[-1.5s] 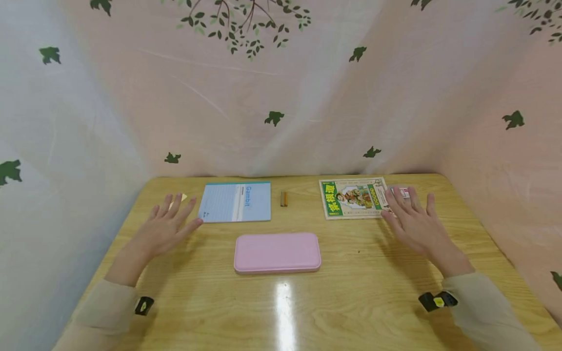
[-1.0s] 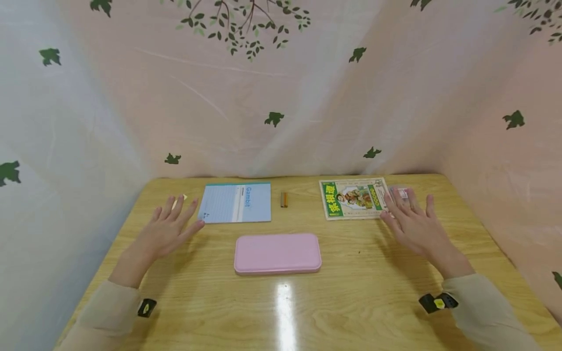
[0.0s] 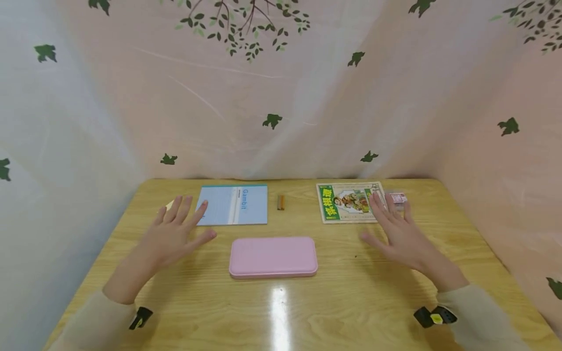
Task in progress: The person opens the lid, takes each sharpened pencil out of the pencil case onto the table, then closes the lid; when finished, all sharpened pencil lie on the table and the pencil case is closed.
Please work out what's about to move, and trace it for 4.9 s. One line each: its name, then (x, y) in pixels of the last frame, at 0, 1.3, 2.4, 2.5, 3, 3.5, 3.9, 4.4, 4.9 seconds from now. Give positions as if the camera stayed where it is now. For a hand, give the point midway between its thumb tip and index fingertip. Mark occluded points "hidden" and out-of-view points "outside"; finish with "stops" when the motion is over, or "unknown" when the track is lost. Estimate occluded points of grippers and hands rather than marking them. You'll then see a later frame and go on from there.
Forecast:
left hand: (211, 220) (256, 257) (248, 259) stops
right hand: (366, 216) (288, 259) (288, 258) (288, 259) (288, 258) (288, 257) (288, 256) (288, 256) (291, 248)

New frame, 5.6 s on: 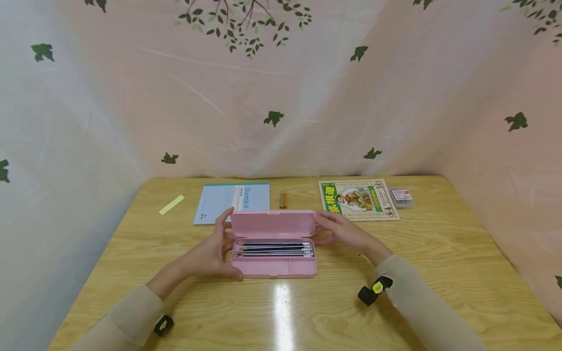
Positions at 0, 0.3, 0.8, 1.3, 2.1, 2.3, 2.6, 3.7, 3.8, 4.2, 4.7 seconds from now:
right hand: (311, 215) (311, 216) (312, 223) (320, 213) (292, 244) (289, 245) (286, 247) (281, 248) (281, 247) (280, 249) (280, 255)

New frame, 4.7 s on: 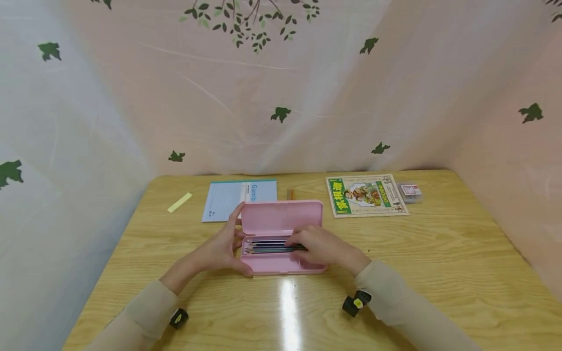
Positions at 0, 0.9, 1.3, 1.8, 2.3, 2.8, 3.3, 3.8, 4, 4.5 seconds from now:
red pencil: hidden hidden hidden (280, 243) (283, 242) (310, 239) (336, 233) (367, 227) (375, 229) (378, 228)
right hand: (288, 251) (291, 250) (293, 249) (296, 247) (304, 245) (327, 240) (349, 236) (376, 231) (382, 231) (386, 230)

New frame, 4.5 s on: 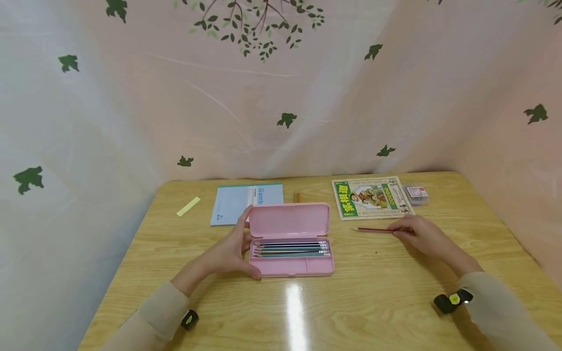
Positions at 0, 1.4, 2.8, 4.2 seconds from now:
right hand: (392, 232) (391, 230) (339, 236) (301, 246)

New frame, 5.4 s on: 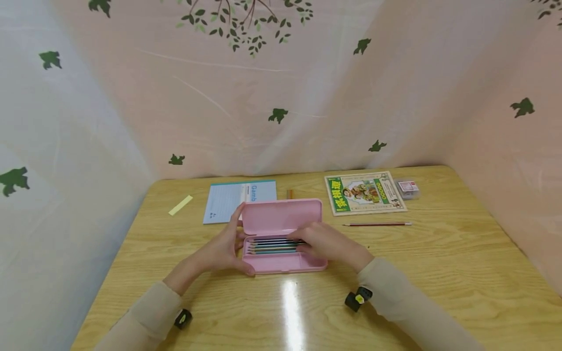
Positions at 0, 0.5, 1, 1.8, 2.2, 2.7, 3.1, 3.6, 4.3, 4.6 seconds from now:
teal pencil: hidden hidden hidden (280, 243) (287, 237) (326, 227) (364, 225) (379, 232) stops
right hand: (292, 245) (290, 245) (292, 250) (293, 249) (303, 240) (338, 228) (375, 227) (387, 233) stops

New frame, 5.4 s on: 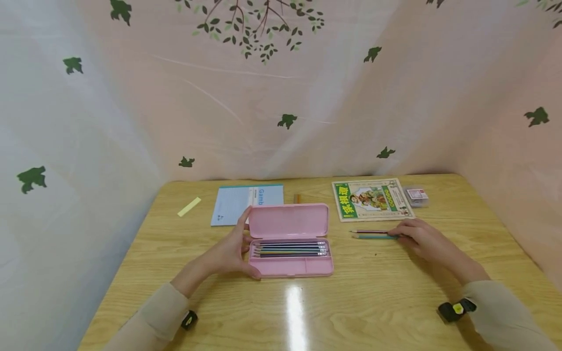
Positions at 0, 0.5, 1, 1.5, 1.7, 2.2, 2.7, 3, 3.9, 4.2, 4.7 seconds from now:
right hand: (395, 237) (393, 237) (376, 237) (329, 240) (314, 246) (304, 251) (304, 253) stops

